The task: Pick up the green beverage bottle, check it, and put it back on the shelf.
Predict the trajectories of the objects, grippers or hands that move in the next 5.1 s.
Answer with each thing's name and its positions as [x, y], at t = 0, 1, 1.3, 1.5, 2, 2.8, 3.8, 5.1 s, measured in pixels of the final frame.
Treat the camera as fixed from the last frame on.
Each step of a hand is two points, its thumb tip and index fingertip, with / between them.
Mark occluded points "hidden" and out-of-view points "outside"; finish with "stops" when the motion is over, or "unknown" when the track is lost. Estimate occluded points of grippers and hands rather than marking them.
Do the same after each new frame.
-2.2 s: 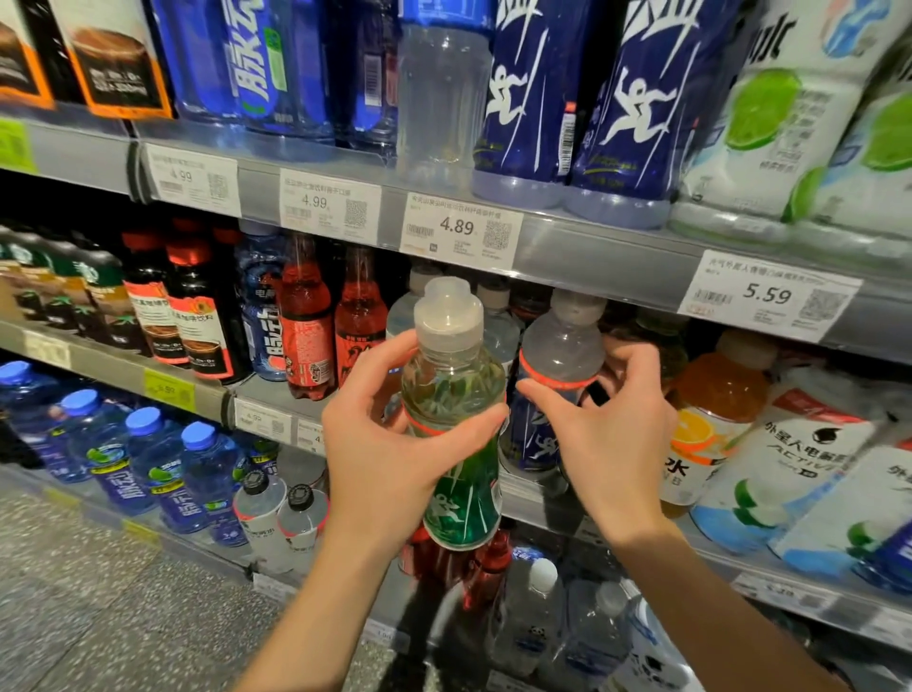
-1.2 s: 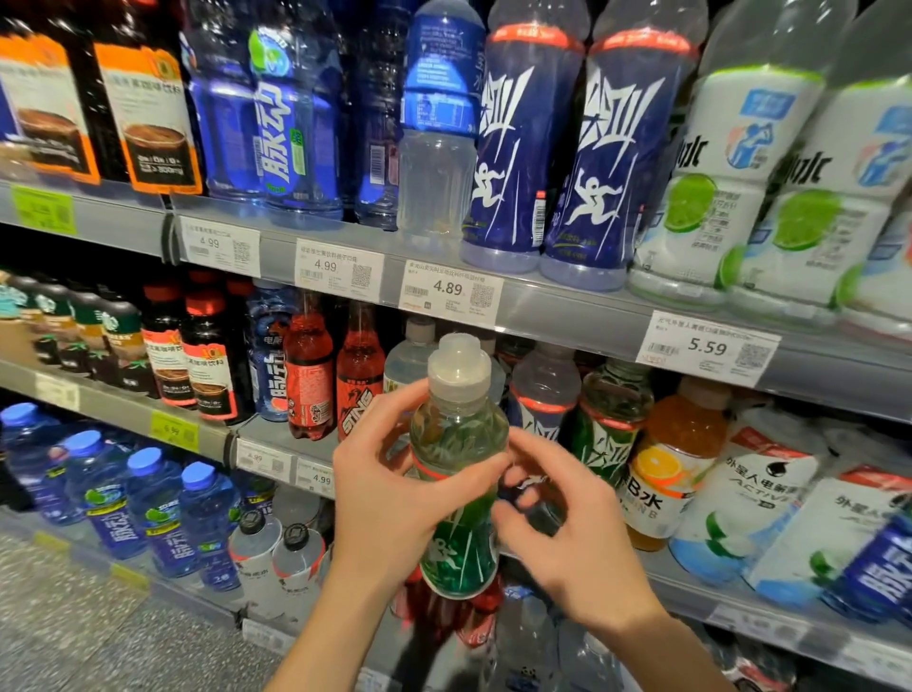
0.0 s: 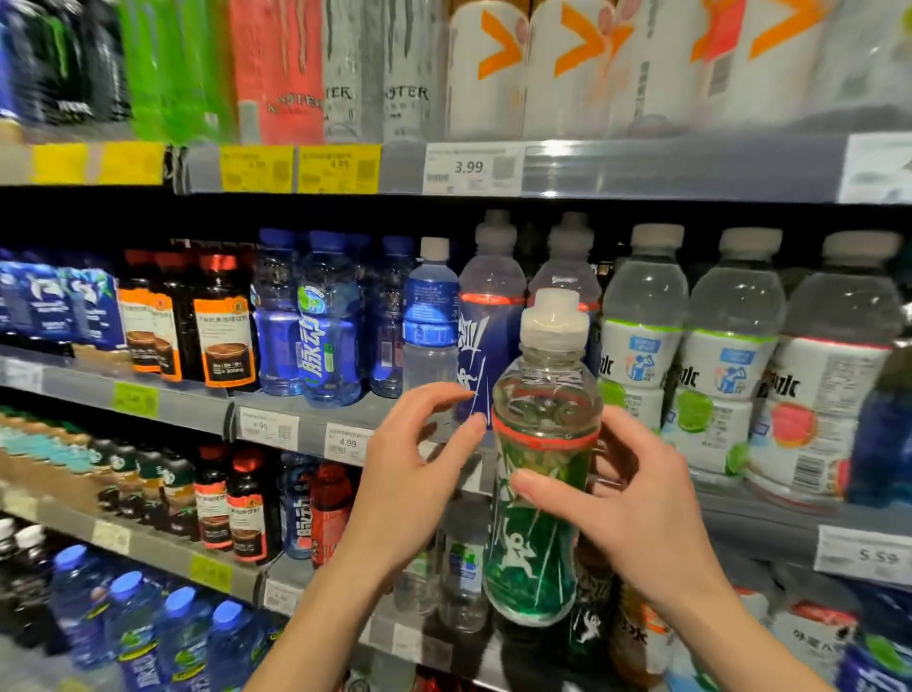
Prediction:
green sports drink bottle: [542, 471] [657, 443] [655, 432] [649, 410] [582, 343] [554, 338] [560, 333] [553, 359]
blue-label sports drink bottle: [567, 271] [534, 355] [493, 352] [464, 370] [430, 435] [440, 468] [468, 473] [598, 574]
left hand: [484, 416]/[478, 393] [606, 360]/[553, 280] [558, 369]/[497, 289] [529, 370]/[464, 272] [480, 444]/[431, 343] [481, 486]/[440, 380] [515, 487]/[466, 382] [540, 547]/[559, 542]
right hand: [515, 494]/[536, 418] [646, 446]/[663, 386] [639, 443]/[667, 387] [629, 425]/[664, 367] [545, 358]/[609, 308] [521, 338]/[583, 305] [539, 335]/[603, 291] [613, 658]/[644, 559]

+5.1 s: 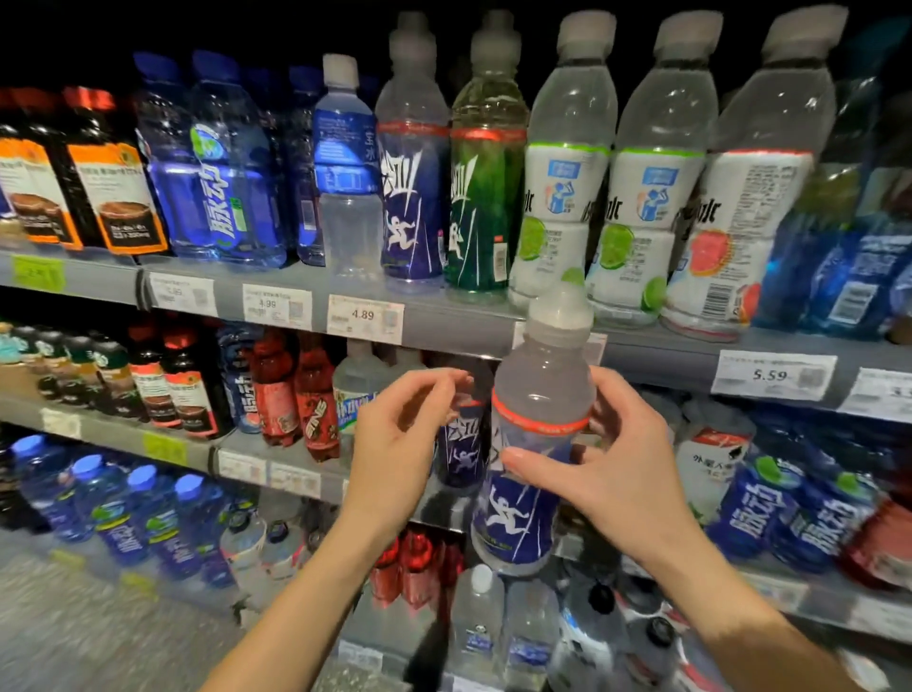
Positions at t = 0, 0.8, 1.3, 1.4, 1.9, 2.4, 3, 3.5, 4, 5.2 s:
blue-label sports drink bottle: [534, 435] [565, 495] [588, 501] [589, 500] [591, 494] [575, 487] [511, 440] [489, 435] [500, 438] [484, 431]
green sports drink bottle: [507, 434] [507, 434] [525, 435] [526, 436] [530, 452] [472, 467] [403, 471] [394, 463] [382, 464] [375, 460]
left hand: [448, 382]/[467, 378] [529, 446]/[504, 381] [538, 417]/[502, 387] [541, 420]/[508, 386] [557, 474]/[529, 406] [487, 464]/[453, 412] [433, 460]/[401, 404] [438, 463]/[404, 401] [428, 459]/[394, 399] [434, 450]/[393, 394]
right hand: [501, 462]/[539, 379] [543, 522]/[567, 456] [560, 527]/[586, 461] [561, 525]/[587, 459] [566, 522]/[595, 456] [555, 512]/[585, 442] [494, 455]/[532, 388] [477, 454]/[510, 392] [487, 446]/[532, 379] [488, 406]/[514, 408]

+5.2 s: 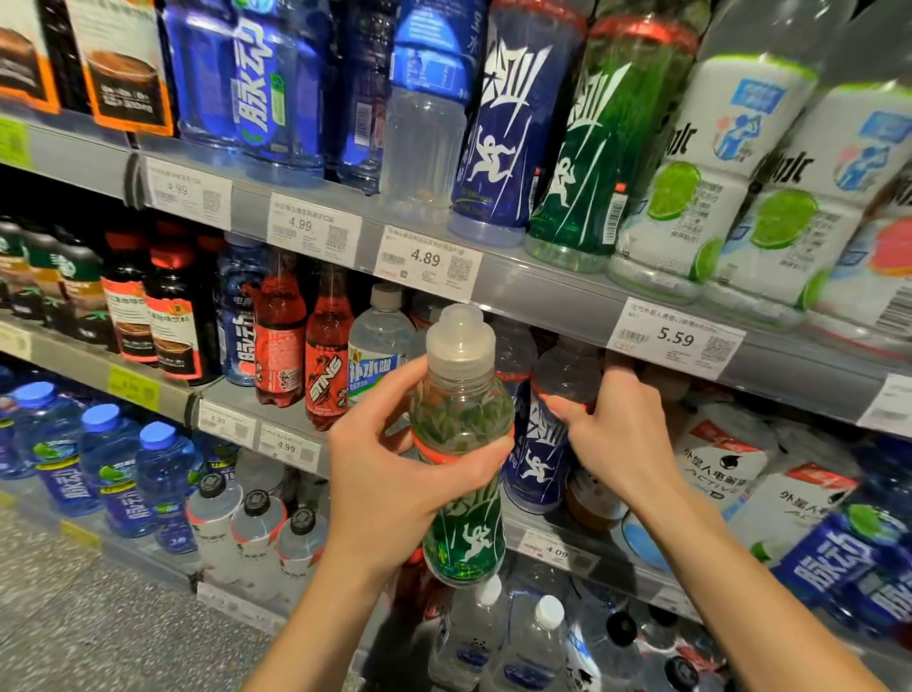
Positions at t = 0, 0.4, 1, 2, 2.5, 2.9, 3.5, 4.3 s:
blue-label sports drink bottle: [553, 425] [552, 428] [599, 409] stops
green sports drink bottle: [462, 449] [454, 451] [461, 446] [550, 301] [575, 253] [582, 238] [595, 123] [531, 141]
blue-label sports drink bottle: [510, 107] [510, 107] [510, 107] [510, 107] [525, 92] [537, 52] [305, 42] [281, 129]
left hand: [511, 442]/[463, 361] [498, 443]/[453, 356] [525, 443]/[485, 357] [538, 133]/[504, 87] [585, 69]/outside [580, 66]/outside [371, 38]/outside [329, 111]/outside
right hand: [547, 395]/[582, 402] [557, 392]/[595, 408] [547, 465]/[537, 403] [600, 262]/[650, 167] [634, 167]/[687, 85] [639, 130]/[730, 16] outside [479, 34]/outside

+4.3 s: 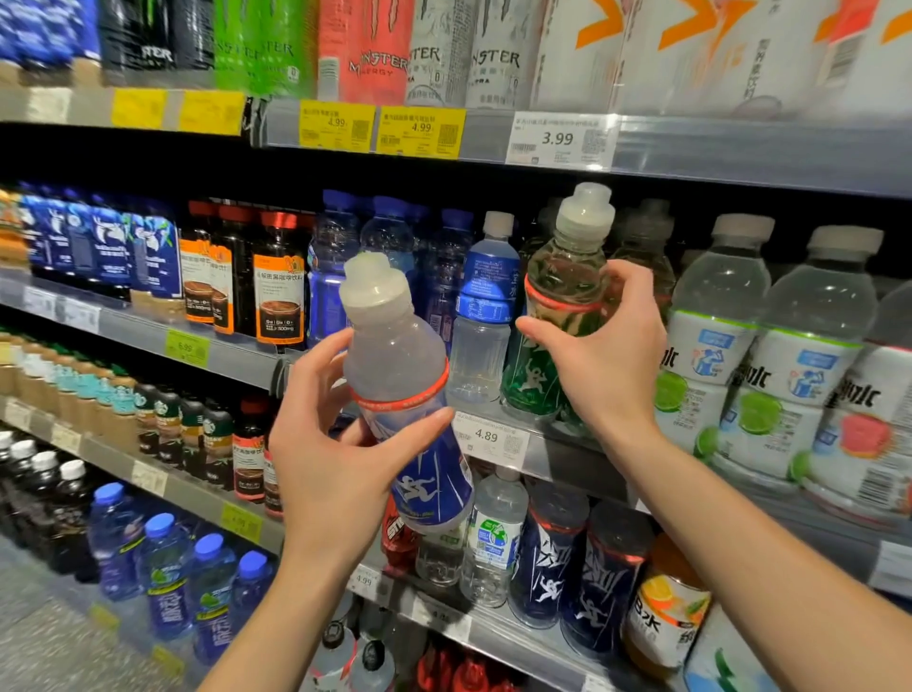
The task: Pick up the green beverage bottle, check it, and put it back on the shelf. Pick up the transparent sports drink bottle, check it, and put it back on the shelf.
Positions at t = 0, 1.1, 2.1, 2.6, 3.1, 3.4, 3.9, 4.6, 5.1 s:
green sports drink bottle: [559, 307] [546, 306] [540, 339] stops
blue-label sports drink bottle: [406, 399] [429, 430] [498, 492] [555, 634] [582, 635] [586, 636] [585, 627] [501, 533] [493, 526]
clear white-capped electrolyte drink bottle: [494, 539] [494, 539] [494, 539] [494, 539] [494, 539] [508, 532] [493, 574] [404, 590] [415, 583]
left hand: [445, 417]/[366, 330] [468, 453]/[391, 363] [557, 531]/[484, 433] [541, 618]/[533, 558] [520, 567]/[475, 487] [525, 559]/[483, 505] [506, 592]/[480, 529] [441, 589]/[389, 530] [449, 588]/[403, 527]
right hand: [519, 316]/[591, 269] [528, 301]/[572, 293] [495, 584]/[533, 451] outside/[558, 592] [563, 676]/[584, 602] [559, 674]/[592, 571] [562, 661]/[585, 581] [475, 575]/[512, 495] [473, 542]/[502, 499]

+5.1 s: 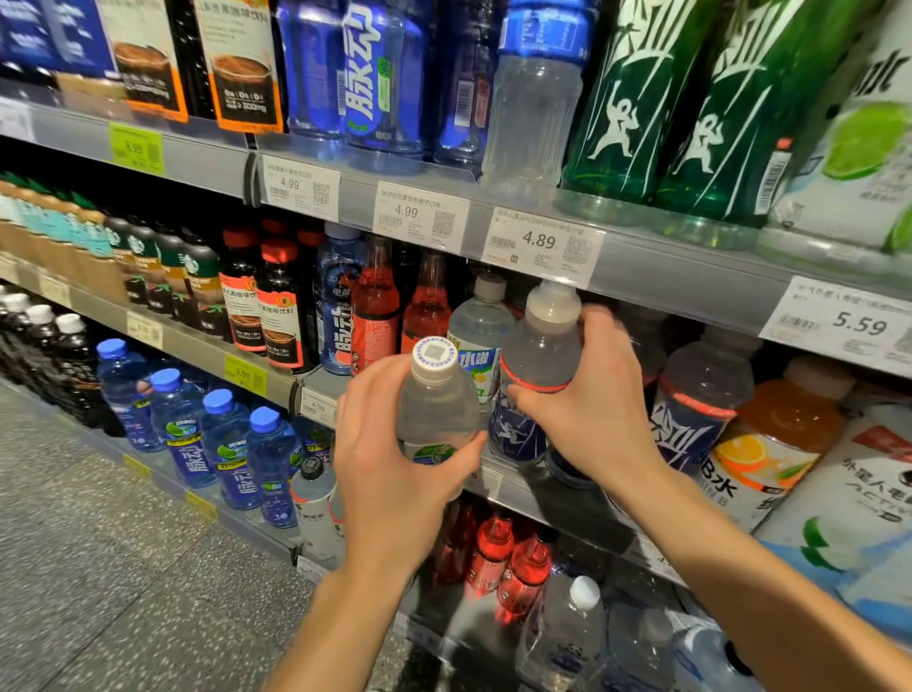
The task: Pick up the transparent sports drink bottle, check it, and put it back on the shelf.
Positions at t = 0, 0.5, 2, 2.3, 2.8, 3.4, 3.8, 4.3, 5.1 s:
clear white-capped electrolyte drink bottle: [437, 417] [442, 418] [744, 487] outside outside outside outside outside outside
left hand: [480, 434]/[421, 359] [485, 434]/[428, 360] [733, 535]/[673, 452] [908, 606]/[852, 487] outside outside outside outside outside
right hand: [511, 387]/[553, 334] [508, 359]/[556, 336] [649, 546]/[729, 446] [792, 576]/outside outside outside outside outside outside

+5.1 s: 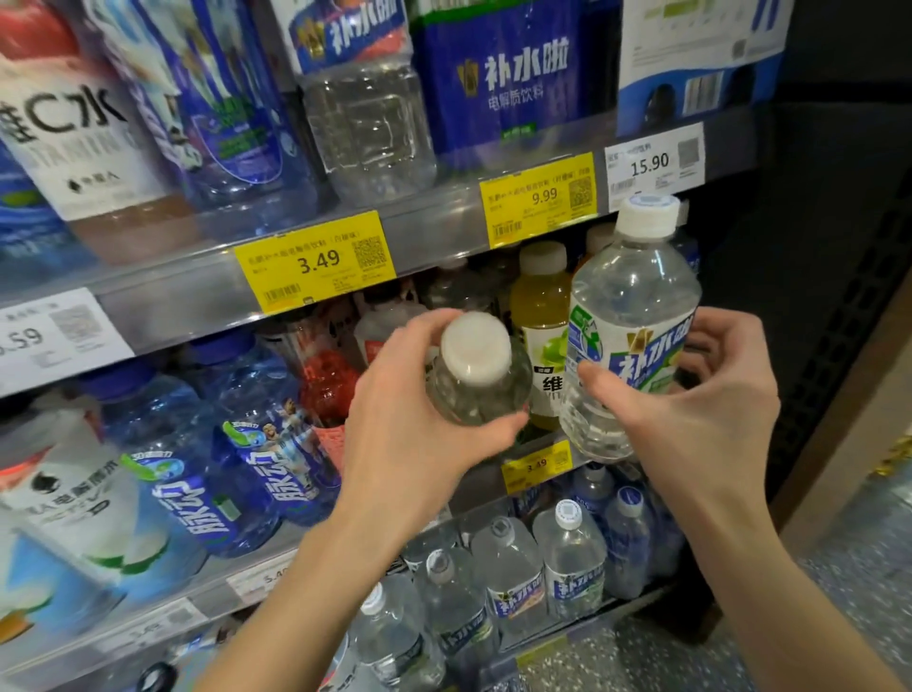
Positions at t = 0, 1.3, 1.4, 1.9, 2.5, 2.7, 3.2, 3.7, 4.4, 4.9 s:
clear white-capped electrolyte drink bottle: [630, 331] [491, 366] [484, 362] [485, 366] [485, 366] hidden hidden hidden hidden hidden
green sports drink bottle: [479, 378] [342, 544] [332, 537] [267, 515] outside outside outside outside hidden hidden
left hand: [534, 415]/[476, 324] [383, 576]/[357, 477] [377, 567]/[343, 466] [307, 522]/[264, 429] outside outside outside outside unknown
right hand: [582, 366]/[668, 319] [447, 390]/[520, 363] [441, 385]/[514, 362] [395, 408]/[418, 376] outside outside outside outside unknown

